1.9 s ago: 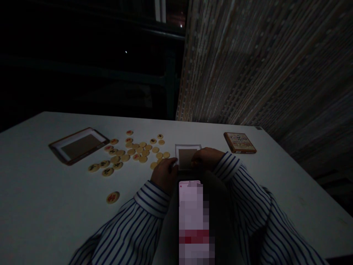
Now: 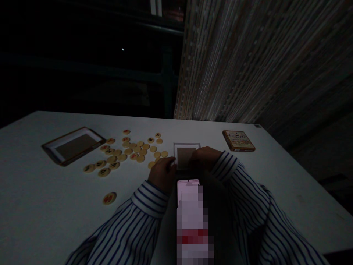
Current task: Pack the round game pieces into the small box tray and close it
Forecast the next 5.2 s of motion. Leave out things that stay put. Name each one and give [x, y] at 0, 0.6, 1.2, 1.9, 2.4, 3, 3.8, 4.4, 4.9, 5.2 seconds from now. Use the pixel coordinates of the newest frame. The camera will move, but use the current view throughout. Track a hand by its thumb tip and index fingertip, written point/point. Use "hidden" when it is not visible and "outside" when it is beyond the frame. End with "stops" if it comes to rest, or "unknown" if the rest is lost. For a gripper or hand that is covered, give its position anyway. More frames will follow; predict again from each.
right hand: [194, 167]/[191, 167] [194, 167]/[190, 167] [195, 166]/[191, 167] [195, 167]/[191, 166] [195, 165]/[195, 165] [198, 164]/[198, 166] [194, 166]/[192, 165] [195, 165]/[194, 164] [206, 160]/[201, 152] [206, 170]/[206, 155]

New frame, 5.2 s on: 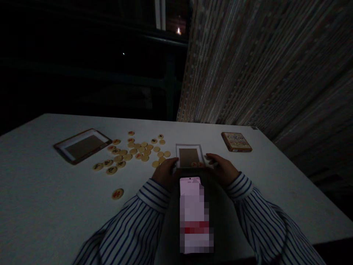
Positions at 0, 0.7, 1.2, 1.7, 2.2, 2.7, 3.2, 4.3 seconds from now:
round wooden piece with black character: [156, 164] [156, 164] [156, 164] [156, 164] [156, 164] [155, 165] [155, 165] [146, 153]
left hand: [179, 169]/[178, 159] [176, 170]/[178, 159] [177, 169]/[178, 159] [169, 161]/[169, 152] [149, 157]/[149, 154] [155, 166]/[156, 159] [156, 167]/[159, 161] [145, 153]/[147, 149]
right hand: [206, 169]/[206, 155] [205, 169]/[203, 158] [205, 169]/[203, 158] [212, 159]/[212, 154] [201, 153]/[199, 153] [169, 143]/[168, 142] [166, 151]/[165, 149] [164, 153]/[164, 152]

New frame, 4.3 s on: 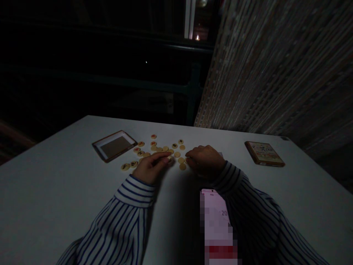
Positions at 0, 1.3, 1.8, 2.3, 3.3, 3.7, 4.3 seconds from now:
round wooden piece with black character: [171, 158] [160, 167] [161, 172] [167, 174] [164, 174] [163, 174] hidden
left hand: [171, 159]/[171, 154] [160, 165]/[162, 161] [160, 170]/[159, 167] [157, 166]/[157, 163] [144, 193]/[151, 188] [147, 180]/[152, 176] [169, 156]/[172, 152]
right hand: [188, 160]/[187, 158] [177, 167]/[173, 161] [161, 177]/[161, 170] [166, 178]/[170, 171] [164, 177]/[168, 174] [162, 176]/[166, 172] [187, 161]/[186, 161]

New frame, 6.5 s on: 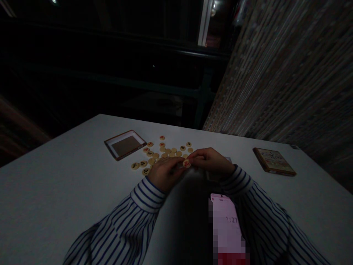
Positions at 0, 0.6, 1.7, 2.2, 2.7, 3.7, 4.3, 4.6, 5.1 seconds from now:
round wooden piece with red character: [186, 163] [185, 161] [190, 166] [198, 165] [219, 163] [219, 167] stops
left hand: [185, 169]/[186, 160] [187, 166]/[185, 159] [195, 167]/[189, 164] [203, 166]/[196, 163] [222, 161]/[218, 160] [224, 170]/[219, 164] [223, 172]/[214, 165] [220, 168]/[212, 163] [221, 168]/[216, 163]
right hand: [189, 162]/[187, 162] [191, 160]/[189, 161] [219, 162]/[214, 162] [225, 162]/[219, 160] [229, 160]/[222, 160] [225, 166]/[219, 165] stops

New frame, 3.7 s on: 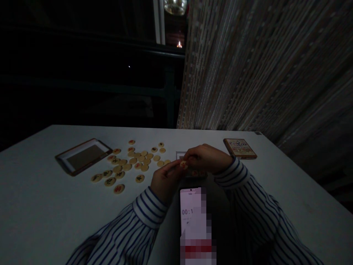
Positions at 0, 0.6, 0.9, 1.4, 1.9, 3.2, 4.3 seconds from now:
left hand: [186, 166]/[184, 161] [185, 168]/[179, 163] stops
right hand: [188, 162]/[184, 163] [186, 159]/[182, 160] [186, 161]/[182, 160] [185, 161]/[182, 161] [186, 160]/[181, 160] [183, 167]/[178, 161] [180, 167]/[178, 163]

